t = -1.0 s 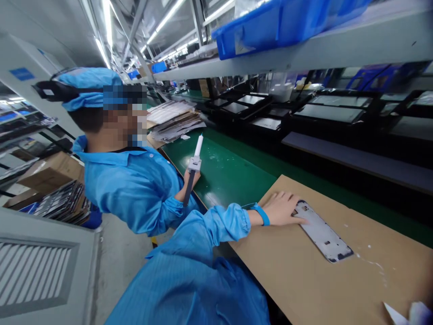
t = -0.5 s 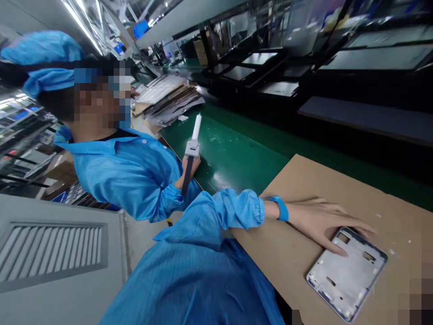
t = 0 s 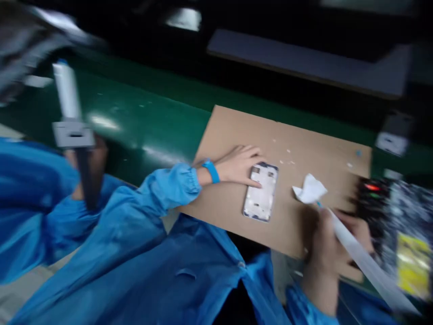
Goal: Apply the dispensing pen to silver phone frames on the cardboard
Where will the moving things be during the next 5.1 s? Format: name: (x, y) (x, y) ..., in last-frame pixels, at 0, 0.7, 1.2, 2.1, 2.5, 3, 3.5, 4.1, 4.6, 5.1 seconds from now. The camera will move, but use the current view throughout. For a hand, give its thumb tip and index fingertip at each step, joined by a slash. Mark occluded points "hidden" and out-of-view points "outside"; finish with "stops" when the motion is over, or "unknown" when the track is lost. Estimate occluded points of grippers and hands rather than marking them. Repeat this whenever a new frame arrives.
silver phone frame: (261, 191) (259, 204) stops
left hand: (259, 186)/(268, 167) (263, 194)/(261, 177) stops

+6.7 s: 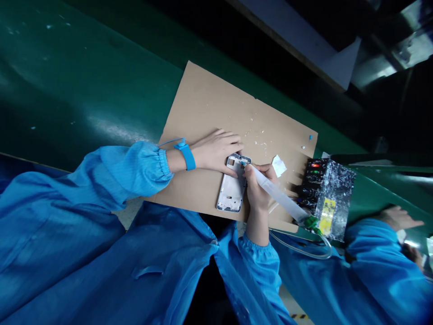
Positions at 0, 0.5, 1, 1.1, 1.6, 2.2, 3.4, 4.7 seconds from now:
silver phone frame: (233, 183) (232, 183) (233, 183) (233, 183) (232, 183) (232, 183) (231, 178) (247, 23)
syringe-style dispensing pen: (278, 194) (277, 194) (277, 194) (277, 194) (276, 193) (274, 193) (283, 197) (309, 219)
left hand: (237, 173)/(236, 157) (237, 174)/(237, 157) (237, 174)/(236, 157) (237, 174)/(237, 157) (238, 174)/(237, 157) (238, 174)/(238, 157) (233, 165)/(236, 147) (218, 106)/(215, 102)
right hand: (248, 164)/(251, 172) (246, 165)/(249, 170) (245, 164)/(249, 170) (245, 164)/(249, 170) (245, 164)/(249, 169) (244, 164)/(249, 169) (256, 164)/(257, 170) (290, 185)/(286, 192)

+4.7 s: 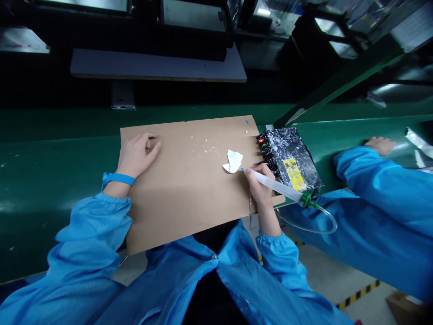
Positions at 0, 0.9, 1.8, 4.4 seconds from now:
syringe-style dispensing pen: (276, 186) (274, 185) (275, 185) (269, 180)
left hand: (159, 144)/(156, 142) (159, 144)/(157, 141) (160, 143)/(159, 137) (146, 136)/(144, 131)

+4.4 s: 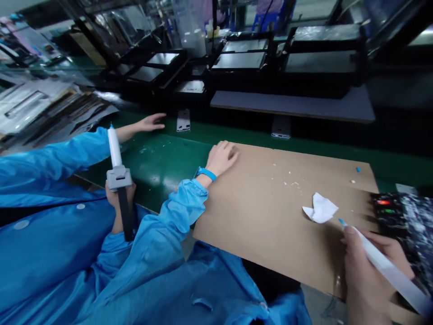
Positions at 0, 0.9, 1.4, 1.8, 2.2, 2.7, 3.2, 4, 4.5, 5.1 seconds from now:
silver phone frame: (183, 120) (244, 153) (274, 209) (268, 220) (267, 224) stops
syringe-style dispensing pen: (389, 269) (408, 290) (397, 284) (375, 279) (319, 242) (313, 238) stops
left hand: (235, 152)/(234, 147) (230, 165)/(226, 146) (264, 196)/(262, 175) (275, 210)/(283, 188) (275, 210)/(278, 193) stops
right hand: (342, 223)/(355, 231) (354, 226)/(354, 231) (344, 225)/(346, 230) (323, 221)/(329, 227) (277, 204)/(283, 208) stops

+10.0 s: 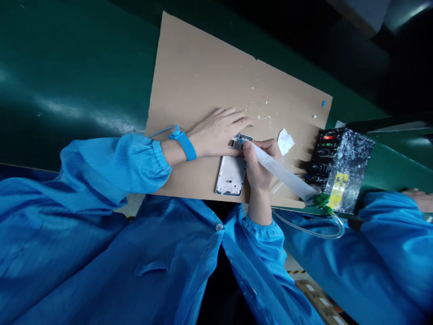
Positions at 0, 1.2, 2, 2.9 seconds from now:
silver phone frame: (233, 166) (231, 164) outside outside
syringe-style dispensing pen: (282, 172) (292, 177) (299, 195) (308, 197)
left hand: (241, 148)/(252, 127) (243, 150)/(249, 125) (201, 65)/(196, 53) (202, 65)/(197, 52)
right hand: (247, 141)/(251, 149) (259, 140)/(259, 149) (298, 162)/(296, 159) (296, 166)/(292, 172)

